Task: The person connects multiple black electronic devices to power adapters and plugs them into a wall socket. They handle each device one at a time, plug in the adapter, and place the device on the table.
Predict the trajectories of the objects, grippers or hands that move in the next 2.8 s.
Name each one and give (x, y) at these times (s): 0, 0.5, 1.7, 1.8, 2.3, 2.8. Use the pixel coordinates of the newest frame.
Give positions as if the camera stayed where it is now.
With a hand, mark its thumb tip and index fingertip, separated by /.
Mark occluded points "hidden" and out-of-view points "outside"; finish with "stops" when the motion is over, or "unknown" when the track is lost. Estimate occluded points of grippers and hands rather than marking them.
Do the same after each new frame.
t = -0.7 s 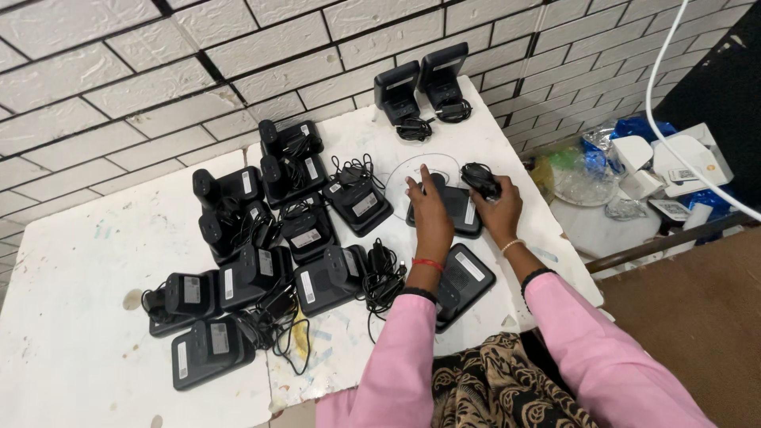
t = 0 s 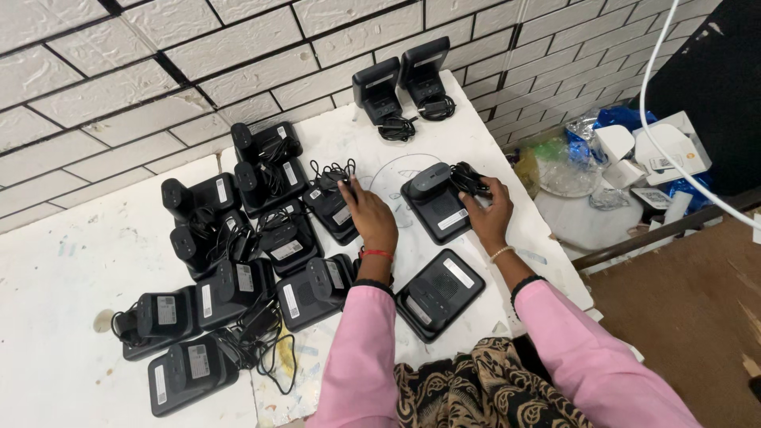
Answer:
black power adapter with coiled cable: (470, 181) (469, 180) (448, 193) (450, 192) (466, 195) (462, 187)
left hand: (379, 210)/(366, 201) (424, 190)/(414, 184) (448, 199)/(433, 177) (447, 198)/(435, 179) (442, 197)/(446, 185) (446, 195)/(445, 190)
right hand: (462, 195)/(480, 182) (463, 193)/(477, 180) (464, 198)/(464, 191) (466, 197)/(467, 193) (488, 185)/(487, 183) (470, 198)/(482, 184)

